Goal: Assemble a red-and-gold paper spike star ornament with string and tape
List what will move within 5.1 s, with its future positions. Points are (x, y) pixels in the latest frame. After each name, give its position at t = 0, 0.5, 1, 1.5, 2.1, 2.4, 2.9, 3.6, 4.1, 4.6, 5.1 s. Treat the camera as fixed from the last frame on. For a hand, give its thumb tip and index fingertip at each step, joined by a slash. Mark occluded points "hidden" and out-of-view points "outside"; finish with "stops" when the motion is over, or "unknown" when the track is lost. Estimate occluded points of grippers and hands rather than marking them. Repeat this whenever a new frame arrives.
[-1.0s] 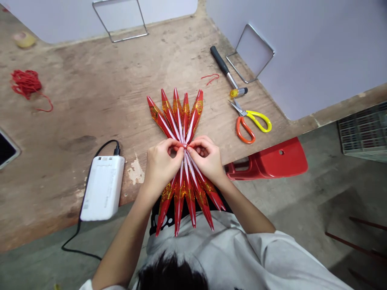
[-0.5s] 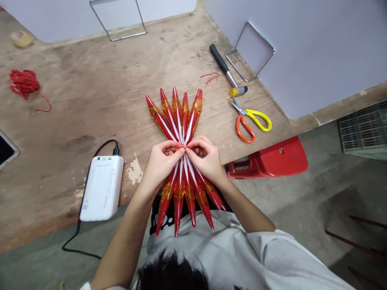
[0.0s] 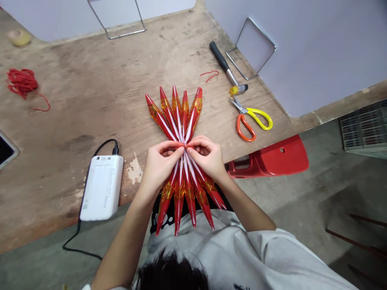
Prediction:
left hand: (187, 149)/(184, 146) (186, 148)/(184, 145) (187, 148)/(184, 145) (185, 151)/(183, 147) (188, 152)/(184, 150) (185, 150)/(182, 149) (182, 150)/(181, 150) (176, 152)/(173, 154) stops
right hand: (188, 148)/(187, 149) (188, 146)/(186, 147) (186, 145)/(184, 145) (183, 147)/(180, 144) (182, 148)/(184, 149) (182, 149)/(183, 149) (185, 150)/(184, 146) (181, 152)/(179, 148) (180, 150)/(178, 150) (179, 151)/(176, 150) (177, 152)/(176, 151)

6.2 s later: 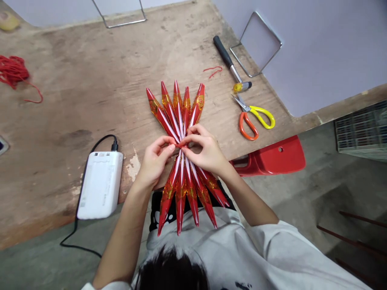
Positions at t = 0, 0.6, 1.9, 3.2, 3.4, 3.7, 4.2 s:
left hand: (177, 146)/(174, 147) (176, 152)/(174, 152) (175, 151)/(173, 153) (174, 150)/(174, 153) (172, 151)/(173, 152) (174, 151)/(175, 151) (171, 153)/(171, 157)

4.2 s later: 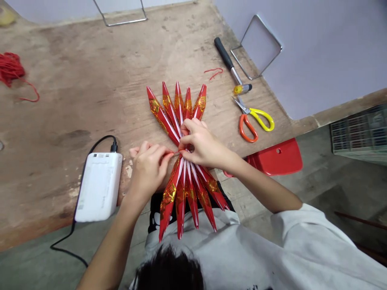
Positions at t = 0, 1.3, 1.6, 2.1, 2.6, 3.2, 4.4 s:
orange-and-yellow scissors: (249, 114) (249, 117) (250, 119) (260, 131) (203, 188) (184, 180) (262, 115)
short piece of red string: (176, 154) (174, 152) (170, 153) (162, 156) (161, 155) (157, 159) hidden
right hand: (181, 151)/(182, 153) (248, 130)/(255, 120) (256, 135)/(256, 133) (262, 141)/(266, 141) (204, 168)/(199, 208) (176, 156)/(183, 191) (257, 119)/(264, 128)

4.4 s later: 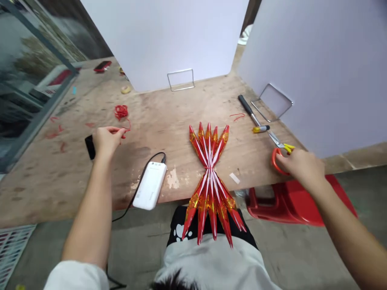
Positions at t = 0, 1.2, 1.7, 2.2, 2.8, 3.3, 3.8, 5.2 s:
red-and-gold paper spike star: (210, 168) (208, 169) (210, 153) (212, 169) (215, 177) (191, 100) (214, 160) (213, 174)
right hand: (276, 151)/(285, 160) (276, 156)/(279, 155) (247, 170)/(231, 158) (230, 198)/(217, 188) (241, 205)/(228, 189) (237, 139)/(235, 124) (227, 168)/(227, 155) (224, 185)/(220, 160)

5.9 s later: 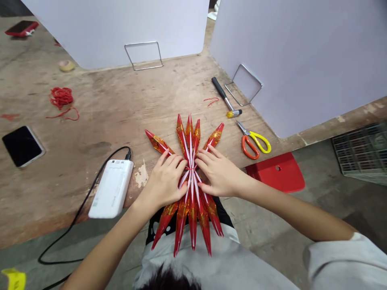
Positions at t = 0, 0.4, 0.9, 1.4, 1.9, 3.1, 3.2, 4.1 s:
red-and-gold paper spike star: (192, 168) (191, 167) (190, 160) (189, 159) (189, 163) (188, 160) stops
left hand: (185, 179)/(188, 164) (185, 177)/(188, 166) (181, 166)/(185, 161) (185, 166)/(178, 161) (181, 172)/(171, 163) (190, 176)/(181, 139) (194, 180)/(184, 141) (191, 182)/(186, 146)
right hand: (199, 182)/(194, 164) (202, 176)/(194, 166) (199, 160)/(198, 160) (195, 161)/(200, 152) (198, 167)/(205, 157) (196, 180)/(190, 138) (194, 185)/(185, 140) (201, 181)/(187, 146)

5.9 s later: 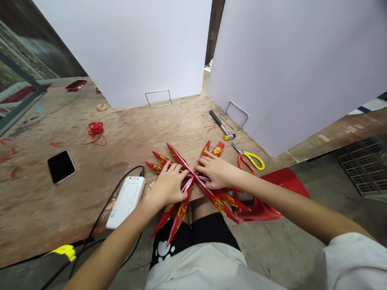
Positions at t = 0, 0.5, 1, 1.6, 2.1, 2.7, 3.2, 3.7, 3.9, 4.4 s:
left hand: (187, 192)/(190, 173) (199, 189)/(193, 171) (189, 189)/(193, 171) (193, 187)/(195, 172) (191, 184)/(195, 174) (193, 181)/(191, 174) (188, 174)/(190, 174) (188, 174)/(190, 177) (191, 177)/(192, 171) (200, 188)/(197, 158)
right hand: (205, 184)/(196, 170) (204, 189)/(194, 172) (210, 197)/(193, 169) (204, 194)/(195, 169) (209, 189)/(195, 172) (203, 175)/(200, 173) (204, 170)/(203, 171) (203, 172)/(200, 173) (203, 175)/(200, 170) (199, 187)/(194, 158)

